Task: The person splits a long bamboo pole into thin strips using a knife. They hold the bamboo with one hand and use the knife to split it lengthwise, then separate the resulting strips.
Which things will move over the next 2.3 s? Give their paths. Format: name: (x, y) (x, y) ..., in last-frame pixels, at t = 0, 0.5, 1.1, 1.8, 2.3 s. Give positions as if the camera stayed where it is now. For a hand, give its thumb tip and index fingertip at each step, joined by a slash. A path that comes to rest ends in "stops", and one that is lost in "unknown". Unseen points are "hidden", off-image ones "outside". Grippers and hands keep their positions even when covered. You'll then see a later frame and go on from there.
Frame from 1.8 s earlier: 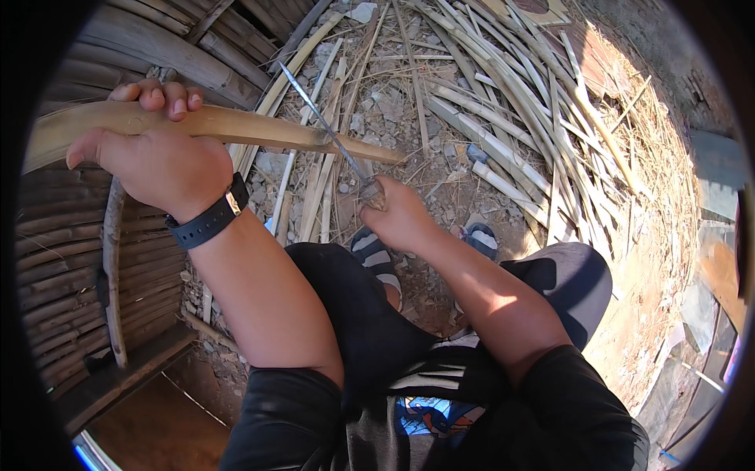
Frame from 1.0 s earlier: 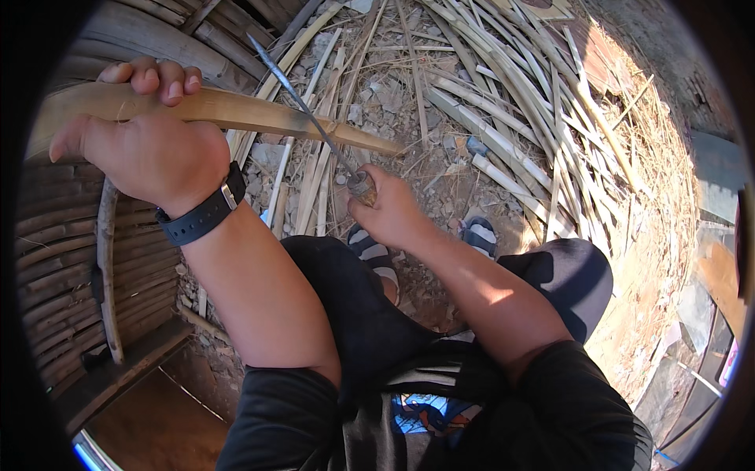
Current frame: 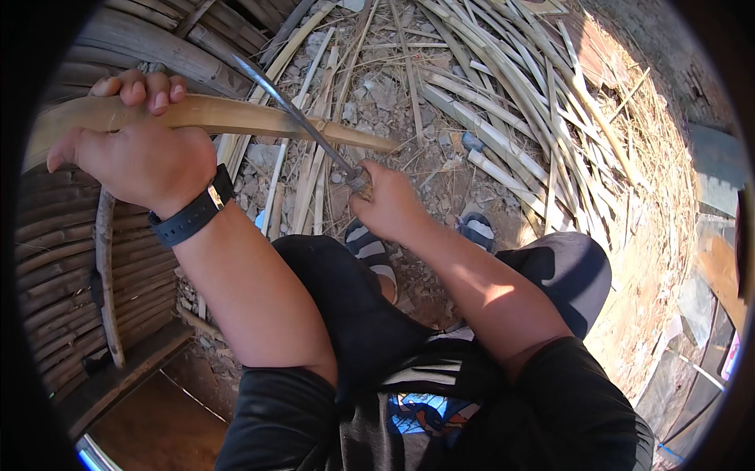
machete with wooden handle: (307, 126) (308, 130) (367, 142) (343, 136) (343, 141)
left hand: (49, 171)/(120, 88) (52, 158)/(120, 81) (53, 164)/(120, 89) (58, 163)/(112, 94) (60, 167)/(111, 103)
right hand: (364, 203)/(373, 175) (353, 201)/(360, 173) (381, 201)/(387, 182) (363, 199)/(371, 177) (364, 207)/(374, 187)

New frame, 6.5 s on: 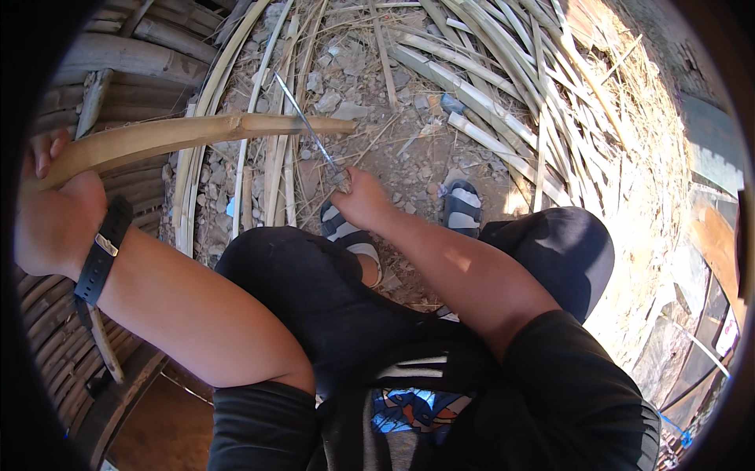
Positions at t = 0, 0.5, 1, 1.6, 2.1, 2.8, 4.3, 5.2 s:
long split bamboo slat: hidden hidden (169, 127) (160, 135) (159, 137) (152, 147) (177, 100) (182, 102)
machete with wooden handle: (313, 134) (322, 138) (256, 123) (305, 134) (265, 126) (360, 151) (410, 16) (495, 9)
right hand: (338, 196)/(347, 179) (344, 200)/(354, 183) (309, 191)/(316, 166) (345, 194)/(354, 181) (322, 191)/(330, 172) (368, 194)/(379, 184) (490, 82)/(496, 57) (514, 90)/(516, 74)

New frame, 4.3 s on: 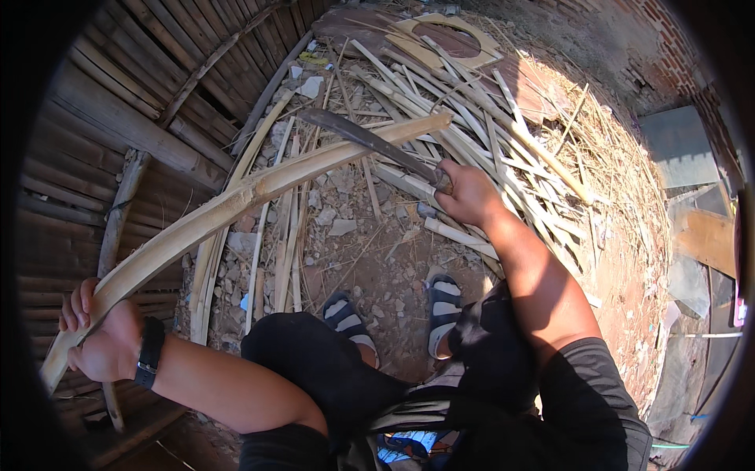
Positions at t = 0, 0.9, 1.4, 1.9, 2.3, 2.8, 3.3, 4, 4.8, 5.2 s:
long split bamboo slat: (224, 208) (228, 210) (217, 222) (218, 231) (213, 227) (217, 213) (222, 215) (229, 210) (228, 225) (223, 272)
machete with wooden handle: (383, 147) (446, 126) (358, 177) (487, 124) (365, 162) (335, 212) (347, 216) (327, 212) (389, 152) (371, 159)
left hand: (62, 345)/(70, 327) (68, 327)/(76, 305) (62, 342)/(69, 317) (57, 336)/(66, 309) (64, 287)/(89, 242) (97, 246)/(144, 199) (95, 247)/(148, 208) (94, 245)/(145, 192) (92, 220)/(131, 204) (54, 278)/(72, 290)
right hand: (445, 191)/(449, 169) (468, 192)/(469, 177) (432, 203)/(428, 180) (489, 170)/(492, 165) (414, 217)/(419, 191) (357, 267)/(361, 252) (364, 267)/(367, 255) (345, 274)/(351, 255) (379, 207)/(383, 202) (372, 215)/(376, 208)

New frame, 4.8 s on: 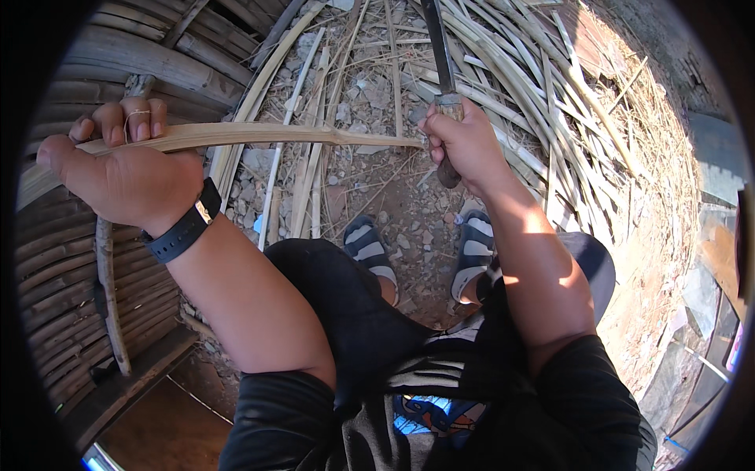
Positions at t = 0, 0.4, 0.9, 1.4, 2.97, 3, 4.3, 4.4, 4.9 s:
long split bamboo slat: (224, 133) (213, 195) (204, 165) (195, 166) (202, 161) (204, 163) (202, 165) (208, 161) (206, 159)
machete with wooden handle: (441, 59) (419, 63) (378, 73) (320, 158) (269, 154) (286, 151) (244, 170) (282, 151) (298, 147)
right hand: (423, 121)/(427, 116) (414, 129)/(419, 122) (382, 159)/(389, 141) (355, 226)/(359, 205) (318, 222)/(323, 187) (327, 220)/(330, 187) (317, 232)/(316, 202) (335, 223)/(335, 198) (347, 215)/(351, 194)

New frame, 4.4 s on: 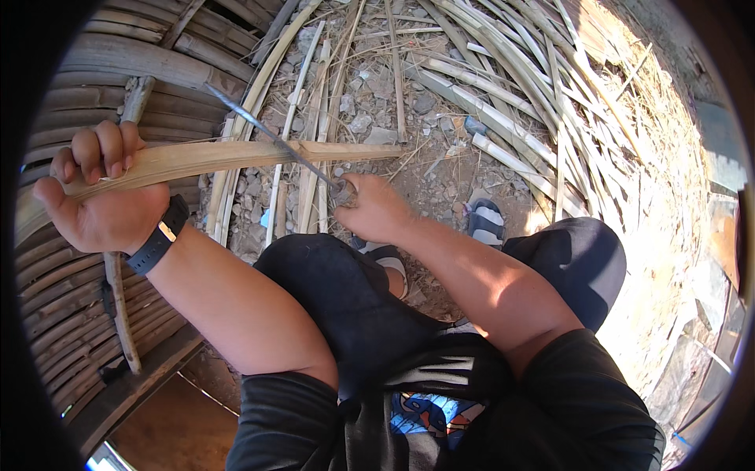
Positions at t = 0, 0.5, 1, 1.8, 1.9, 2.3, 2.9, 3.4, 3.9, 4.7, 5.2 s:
long split bamboo slat: (206, 157) (202, 155) (202, 156) (214, 149) (217, 145) (213, 157) (205, 177) (205, 179) (202, 183) (202, 180) (182, 182)
machete with wooden handle: (283, 145) (300, 140) (283, 143) (387, 161) (358, 149) (383, 162) (352, 168) (362, 175) (392, 182) (390, 179) (381, 163)
left hand: (44, 196)/(74, 184) (40, 195)/(72, 181) (45, 191)/(72, 178) (50, 168)/(69, 164) (50, 162)/(68, 158) (51, 185)/(69, 176) (46, 229)/(51, 197) (53, 228)/(56, 202) (59, 230)/(61, 207) (56, 224)/(60, 198) (63, 238)/(60, 203)
right hand: (339, 214)/(339, 189) (352, 206)/(355, 185) (343, 211)/(344, 191) (391, 211)/(397, 208) (370, 210)/(376, 202) (382, 215)/(388, 207) (381, 218)/(389, 209) (386, 225)/(394, 218) (401, 227)/(412, 223) (396, 224)/(406, 218) (375, 204)/(378, 209)

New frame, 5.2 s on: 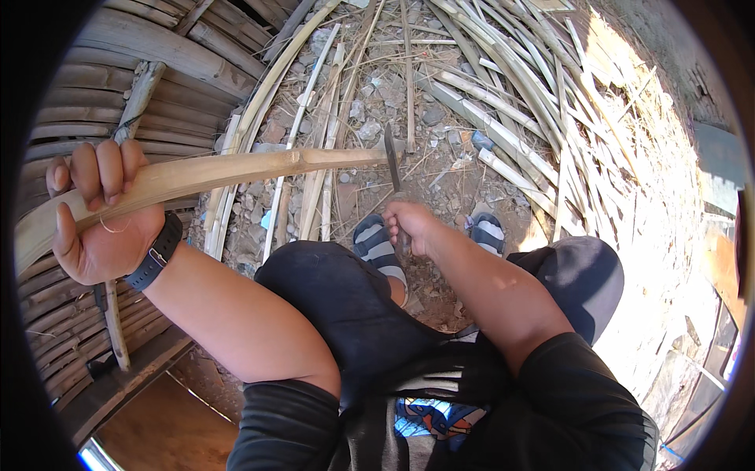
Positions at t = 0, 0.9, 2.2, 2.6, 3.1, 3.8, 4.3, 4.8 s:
long split bamboo slat: (201, 173) (181, 179) (69, 174) (119, 100) outside outside outside (201, 123)
machete with wooden handle: (393, 171) (353, 109) (351, 58) outside outside (575, 10) (500, 30) (461, 116)
left hand: (61, 223)/(61, 183) (59, 251)/(49, 200) unknown
right hand: (384, 212)/(387, 217) (383, 208)/(390, 194) (370, 185)/(380, 170) (316, 141)/(331, 84) outside outside outside (467, 88)/(452, 112)

